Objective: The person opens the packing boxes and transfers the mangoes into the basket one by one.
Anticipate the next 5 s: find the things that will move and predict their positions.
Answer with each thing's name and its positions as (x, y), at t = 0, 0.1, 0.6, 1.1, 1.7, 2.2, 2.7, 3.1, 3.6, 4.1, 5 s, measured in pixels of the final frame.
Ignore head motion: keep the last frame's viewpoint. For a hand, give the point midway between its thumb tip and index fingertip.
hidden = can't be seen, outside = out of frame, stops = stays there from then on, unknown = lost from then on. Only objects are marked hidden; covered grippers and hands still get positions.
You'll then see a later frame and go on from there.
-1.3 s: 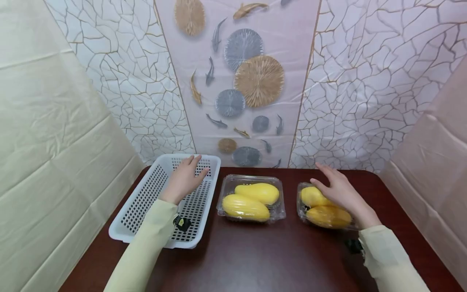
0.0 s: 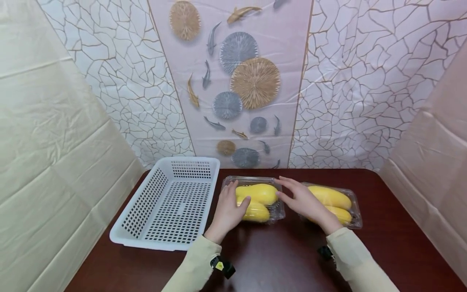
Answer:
clear plastic clamshell box: (252, 200) (254, 200) (253, 199) (264, 202) (267, 203) (264, 203) stops
yellow mango: (257, 194) (257, 194) (256, 193) (267, 196) stops
clear plastic box of mangoes: (330, 205) (330, 205) (329, 205) (341, 206) stops
left hand: (246, 188) (245, 188) (239, 191) (243, 195) (242, 201) (241, 207) (241, 207) (241, 206) (242, 209) stops
right hand: (278, 186) (277, 187) (277, 192) (288, 194) (291, 195) (290, 196) (271, 212) (268, 209) (269, 208) (269, 207) (275, 205)

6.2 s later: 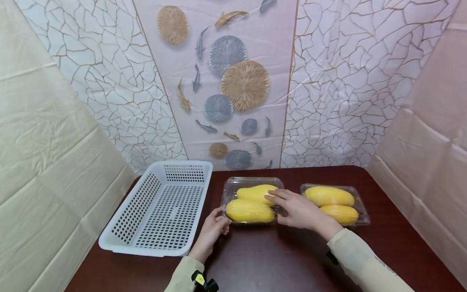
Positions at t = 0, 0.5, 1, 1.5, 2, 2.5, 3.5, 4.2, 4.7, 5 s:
right hand: (275, 205) (275, 205) (274, 203) (274, 203) (277, 194) (280, 162) (283, 163) (283, 176) (284, 182) (285, 183)

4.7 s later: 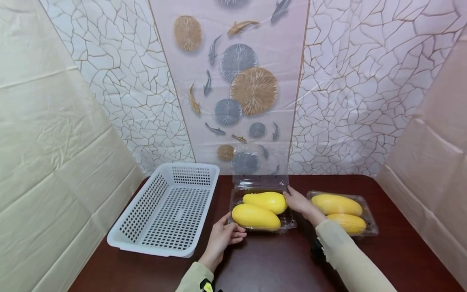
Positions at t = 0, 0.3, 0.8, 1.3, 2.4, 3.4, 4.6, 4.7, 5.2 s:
left hand: (238, 217) (238, 217) (239, 218) (238, 220) (238, 223) (244, 215) (259, 222) stops
right hand: (290, 188) (292, 189) (294, 193) (294, 200) (294, 208) (294, 208) (292, 212) stops

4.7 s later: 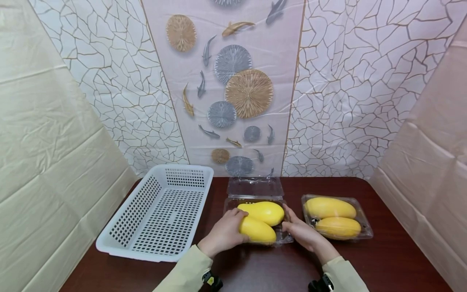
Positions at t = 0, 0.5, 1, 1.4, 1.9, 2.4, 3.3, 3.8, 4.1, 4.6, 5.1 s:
yellow mango: (252, 230) (252, 230) (252, 230) (252, 229) (252, 219) (245, 202) (191, 181) (175, 195) (175, 206) (171, 223) (165, 239)
left hand: (254, 226) (254, 225) (254, 226) (253, 225) (252, 216) (245, 200) (193, 182) (177, 195) (177, 206) (176, 221) (172, 235)

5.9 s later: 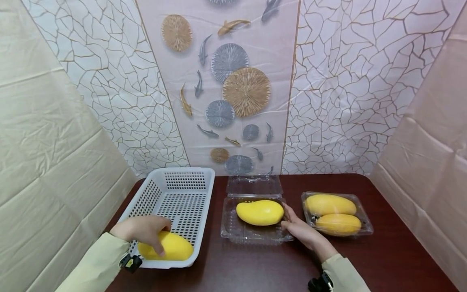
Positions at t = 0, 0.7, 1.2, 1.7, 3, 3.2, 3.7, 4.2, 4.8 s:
yellow mango: (166, 247) (167, 247) (159, 243) (157, 240) (163, 236) (164, 238) (159, 236) stops
left hand: (173, 242) (168, 245) (159, 240) (156, 238) (167, 232) (167, 234) (174, 222) (191, 201) (217, 189)

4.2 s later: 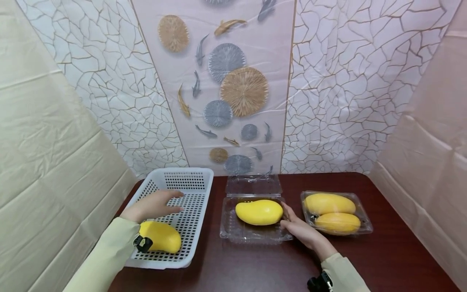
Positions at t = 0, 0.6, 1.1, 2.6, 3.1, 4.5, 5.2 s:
left hand: (190, 201) (216, 189) (234, 187) (264, 205) (268, 209) (268, 216) (262, 209)

